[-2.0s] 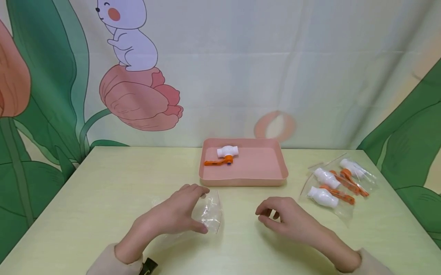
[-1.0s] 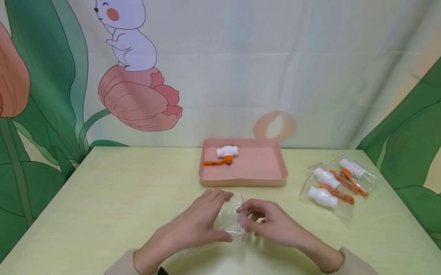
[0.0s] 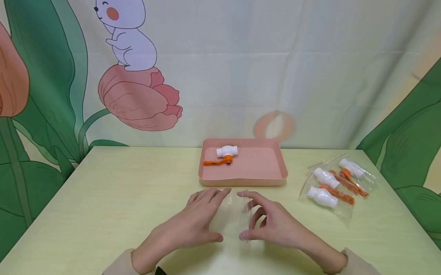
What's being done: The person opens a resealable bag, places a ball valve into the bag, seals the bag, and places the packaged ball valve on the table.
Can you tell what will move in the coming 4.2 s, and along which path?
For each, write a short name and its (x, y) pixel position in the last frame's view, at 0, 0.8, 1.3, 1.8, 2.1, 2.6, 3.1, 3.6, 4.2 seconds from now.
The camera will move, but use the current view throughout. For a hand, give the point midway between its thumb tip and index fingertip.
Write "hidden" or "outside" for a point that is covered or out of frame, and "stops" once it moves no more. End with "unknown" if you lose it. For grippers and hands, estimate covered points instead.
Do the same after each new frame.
right hand: (232, 206) (237, 205) (233, 202) (235, 198) (235, 199) (232, 201) (236, 200) (241, 180) (236, 169)

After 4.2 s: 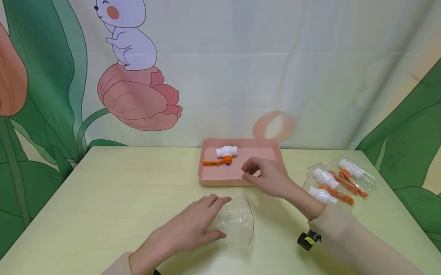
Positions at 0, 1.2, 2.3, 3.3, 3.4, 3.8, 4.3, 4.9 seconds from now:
white ball valve with orange handle: (225, 154) (225, 154) (227, 155) (230, 160) (229, 160) (231, 160) (232, 156) (237, 153)

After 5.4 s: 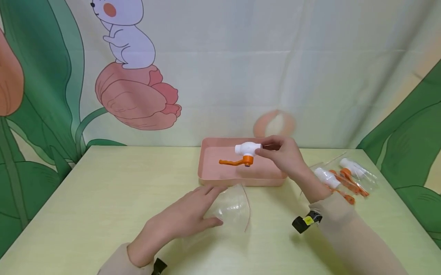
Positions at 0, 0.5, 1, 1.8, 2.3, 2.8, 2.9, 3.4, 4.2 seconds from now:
clear resealable bag with red zip line: (220, 212) (212, 204) (206, 199) (208, 196) (213, 196) (219, 199) (220, 200) (223, 200) (226, 202)
white ball valve with orange handle: (247, 153) (255, 157) (261, 161) (251, 176) (243, 183) (236, 187) (236, 188) (234, 189) (230, 194)
left hand: (223, 194) (214, 189) (206, 186) (208, 183) (213, 184) (219, 187) (220, 188) (223, 187) (227, 190)
right hand: (248, 147) (255, 149) (261, 153) (252, 164) (245, 170) (238, 174) (237, 175) (235, 176) (231, 181)

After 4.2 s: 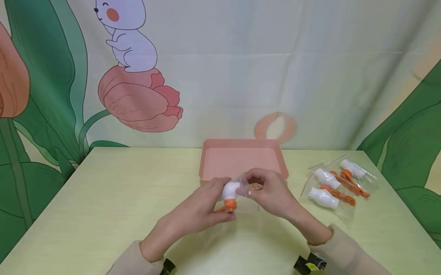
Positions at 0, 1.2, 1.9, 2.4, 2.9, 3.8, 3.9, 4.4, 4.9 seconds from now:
clear resealable bag with red zip line: (227, 203) (226, 203) (226, 205) (232, 208) (248, 208) (245, 203) (244, 203) (244, 200) (242, 198)
white ball valve with orange handle: (231, 195) (221, 193) (222, 196) (227, 202) (245, 206) (242, 206) (241, 205) (240, 203) (237, 200)
left hand: (228, 191) (220, 189) (224, 189) (226, 187) (220, 186) (216, 185) (216, 184) (216, 181) (218, 177)
right hand: (232, 182) (242, 187) (236, 191) (236, 185) (241, 182) (249, 179) (250, 178) stops

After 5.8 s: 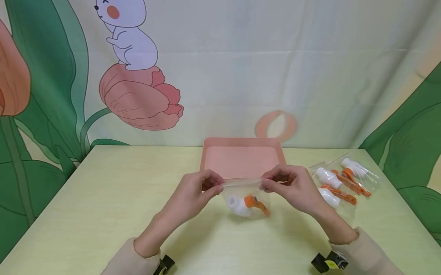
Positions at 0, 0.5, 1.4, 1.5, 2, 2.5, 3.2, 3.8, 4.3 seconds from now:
clear resealable bag with red zip line: (246, 199) (247, 198) (248, 201) (247, 201) (247, 202) (245, 205) (247, 208) stops
white ball valve with orange handle: (244, 205) (243, 205) (245, 208) (245, 208) (245, 210) (241, 212) (244, 214) stops
left hand: (219, 181) (218, 182) (223, 187) (223, 186) (226, 183) (227, 186) (229, 189) stops
right hand: (254, 178) (250, 180) (249, 181) (248, 181) (247, 181) (244, 184) (241, 187) stops

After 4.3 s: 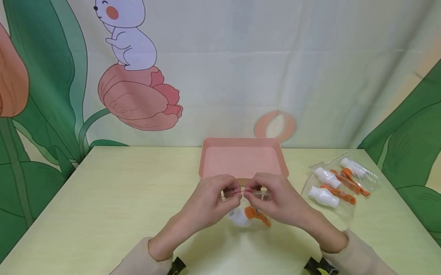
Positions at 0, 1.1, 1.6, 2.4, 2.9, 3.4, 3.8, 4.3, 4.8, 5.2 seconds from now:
clear resealable bag with red zip line: (247, 209) (251, 209) (248, 205) (244, 188) (244, 185) (248, 187) (254, 195) (272, 208) (297, 223) (317, 234)
white ball valve with orange handle: (245, 215) (247, 215) (245, 212) (243, 196) (249, 196) (254, 198) (262, 205) (282, 216) (310, 230) (331, 241)
left hand: (231, 190) (233, 190) (230, 185) (220, 173) (220, 172) (224, 173) (225, 173) (224, 176) (222, 179) (221, 181)
right hand: (239, 189) (246, 189) (252, 184) (242, 190) (239, 191) (244, 192) (251, 196) (270, 209) (295, 224) (315, 231)

